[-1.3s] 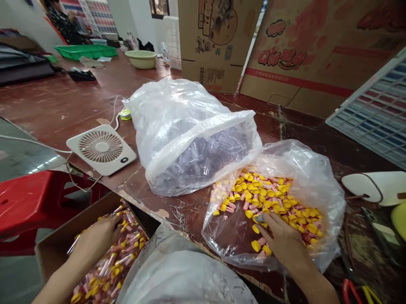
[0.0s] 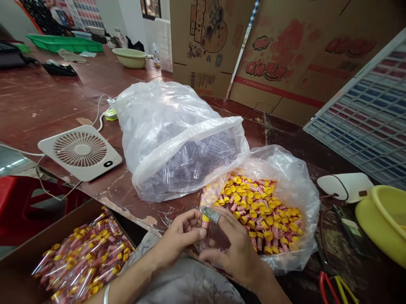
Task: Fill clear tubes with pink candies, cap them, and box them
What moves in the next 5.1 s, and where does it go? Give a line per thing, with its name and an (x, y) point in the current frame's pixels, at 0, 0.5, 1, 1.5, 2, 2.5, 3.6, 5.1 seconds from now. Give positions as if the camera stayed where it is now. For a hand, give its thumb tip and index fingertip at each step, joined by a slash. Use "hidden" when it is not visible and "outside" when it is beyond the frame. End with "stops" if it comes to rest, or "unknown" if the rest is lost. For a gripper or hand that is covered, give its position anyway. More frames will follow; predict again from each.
pink candy with yellow cap: (206, 220) (202, 188) (196, 169) (208, 226) (204, 222) (188, 218) (189, 239) hidden
pink candy with yellow cap: hidden hidden hidden (228, 218) (219, 216) (197, 215) (198, 235) hidden
clear plastic tube: hidden hidden hidden (188, 202) (188, 202) (188, 202) (218, 235) hidden
left hand: (211, 232)/(206, 227) (203, 191)/(209, 188) (201, 171)/(204, 166) (226, 236)/(224, 230) (223, 229)/(219, 232) (198, 224)/(200, 221) (212, 251)/(205, 243) (107, 232)/(107, 232)
right hand: (199, 245)/(205, 216) (231, 226)/(242, 200) (245, 217)/(240, 217) (235, 218)/(233, 209) (204, 243)/(219, 216) (229, 242)/(238, 211) (239, 220)/(237, 211) (248, 222)/(247, 225)

